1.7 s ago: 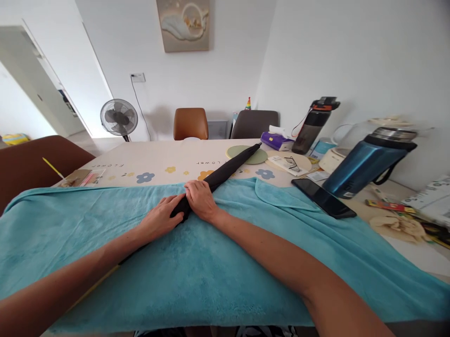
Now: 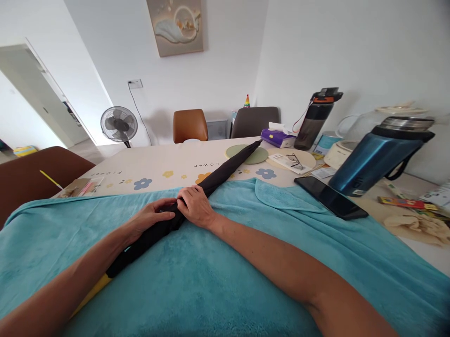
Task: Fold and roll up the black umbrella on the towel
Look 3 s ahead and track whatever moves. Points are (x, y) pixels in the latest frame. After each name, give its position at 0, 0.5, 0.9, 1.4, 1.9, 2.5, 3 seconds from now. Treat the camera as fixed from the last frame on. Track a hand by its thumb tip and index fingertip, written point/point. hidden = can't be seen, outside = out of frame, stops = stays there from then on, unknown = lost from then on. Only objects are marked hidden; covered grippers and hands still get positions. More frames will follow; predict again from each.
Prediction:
right hand: (179, 199)/(177, 200) (185, 201)/(179, 202) (187, 202)/(184, 204) (179, 202)/(187, 211) (183, 211)/(188, 208) (185, 216)/(183, 206) (183, 219)/(179, 203)

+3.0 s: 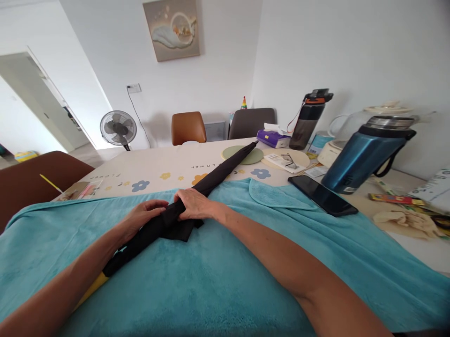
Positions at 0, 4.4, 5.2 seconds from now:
black umbrella with yellow handle: (174, 212) (167, 207) (162, 205)
right hand: (178, 219)/(175, 204) (190, 198)/(192, 196) (190, 196)/(193, 193)

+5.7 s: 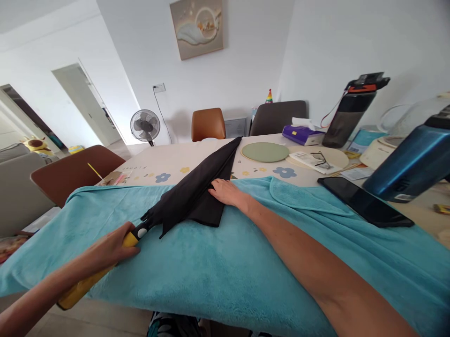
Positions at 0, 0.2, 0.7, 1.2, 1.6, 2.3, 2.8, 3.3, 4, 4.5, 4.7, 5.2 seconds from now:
black umbrella with yellow handle: (186, 197) (186, 194) (186, 185) (188, 183) (184, 179) (171, 182) (169, 184) (168, 190) (190, 193) (186, 192) (183, 186) (195, 184)
left hand: (140, 246)/(135, 237) (141, 244)/(133, 237) (134, 227)/(139, 243) (139, 234)/(149, 242) (132, 229)/(142, 237) (143, 242)/(146, 249) (138, 245)/(140, 250) (134, 254)/(138, 254) (136, 252)/(148, 254) (153, 236)/(162, 244) (161, 225)/(161, 237) (183, 232)/(179, 233)
right hand: (210, 189)/(212, 189) (210, 189)/(213, 189) (218, 171)/(221, 174) (223, 163)/(223, 163) (225, 159)/(224, 159) (231, 154)/(228, 154) (230, 156)/(227, 156) (230, 156)/(226, 157) (230, 156)/(226, 158) (194, 165)/(193, 174) (181, 212)/(184, 219) (189, 196)/(185, 207)

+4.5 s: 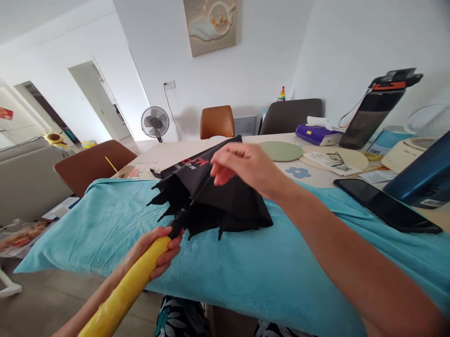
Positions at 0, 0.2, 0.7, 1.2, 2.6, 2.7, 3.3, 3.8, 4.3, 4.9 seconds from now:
black umbrella with yellow handle: (202, 187) (200, 181) (210, 179) (217, 181) (223, 178) (223, 177) (223, 178) (221, 179) stops
left hand: (172, 227)/(179, 234) (179, 217)/(179, 228) (199, 225)/(194, 226) (185, 186)/(187, 186) (210, 189)/(220, 190) (214, 195)/(226, 189) (212, 194)/(219, 168) (201, 178)/(209, 176) (198, 175)/(204, 176) (186, 181)/(192, 180)
right hand: (216, 160)/(213, 169) (199, 205)/(202, 212) (203, 191)/(199, 201) (201, 201)/(203, 202) (203, 200)/(203, 201) (203, 199)/(202, 200) (201, 199)/(203, 203) (202, 201)/(203, 203) (202, 202)/(203, 204) (211, 194)/(209, 201)

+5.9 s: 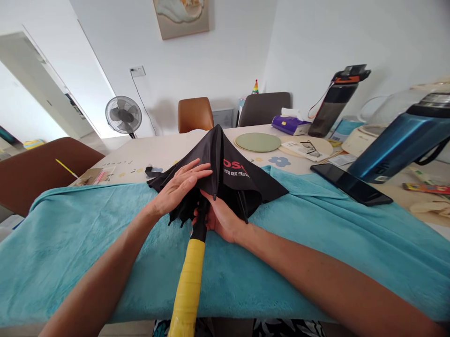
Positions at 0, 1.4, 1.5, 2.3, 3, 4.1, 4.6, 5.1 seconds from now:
left hand: (196, 178)/(212, 172) (201, 187)/(208, 183) (197, 182)/(205, 180) (193, 178)/(197, 174) (188, 202)/(180, 218) (191, 209)/(185, 217) (190, 212)/(180, 227) (207, 214)/(205, 229)
right hand: (202, 187)/(195, 202) (196, 201)/(198, 204) (196, 201)/(199, 205) (195, 206)/(197, 208) (201, 201)/(198, 205) (201, 203)/(202, 203) stops

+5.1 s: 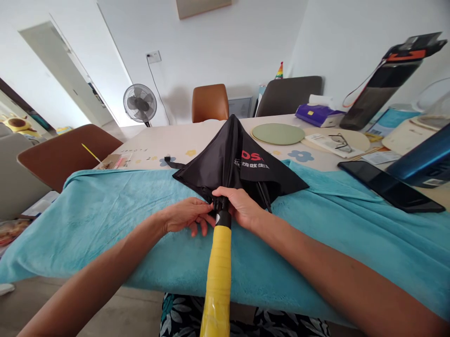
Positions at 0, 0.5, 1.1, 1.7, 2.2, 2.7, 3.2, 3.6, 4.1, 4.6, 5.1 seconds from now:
black umbrella with yellow handle: (228, 168) (226, 167) (230, 169) (232, 168) (232, 169) (232, 169) (223, 170) (216, 170) (209, 171) stops
left hand: (219, 205)/(216, 219) (220, 205)/(214, 218) (199, 193)/(196, 212) (226, 205)/(225, 187) (224, 211)/(227, 194) (208, 199)/(213, 204) (228, 187)/(230, 193) (225, 188)/(224, 199) (223, 190)/(223, 195) (222, 188)/(220, 195) (220, 185)/(220, 194)
right hand: (212, 192)/(217, 195) (209, 190)/(213, 200) (213, 192)/(217, 195) (220, 180)/(214, 185) (213, 187)/(211, 189) (214, 195)/(219, 197) (212, 202)/(219, 201) (200, 210)/(215, 218) (237, 171)/(231, 164) (246, 129)/(247, 136) (252, 172)/(251, 174)

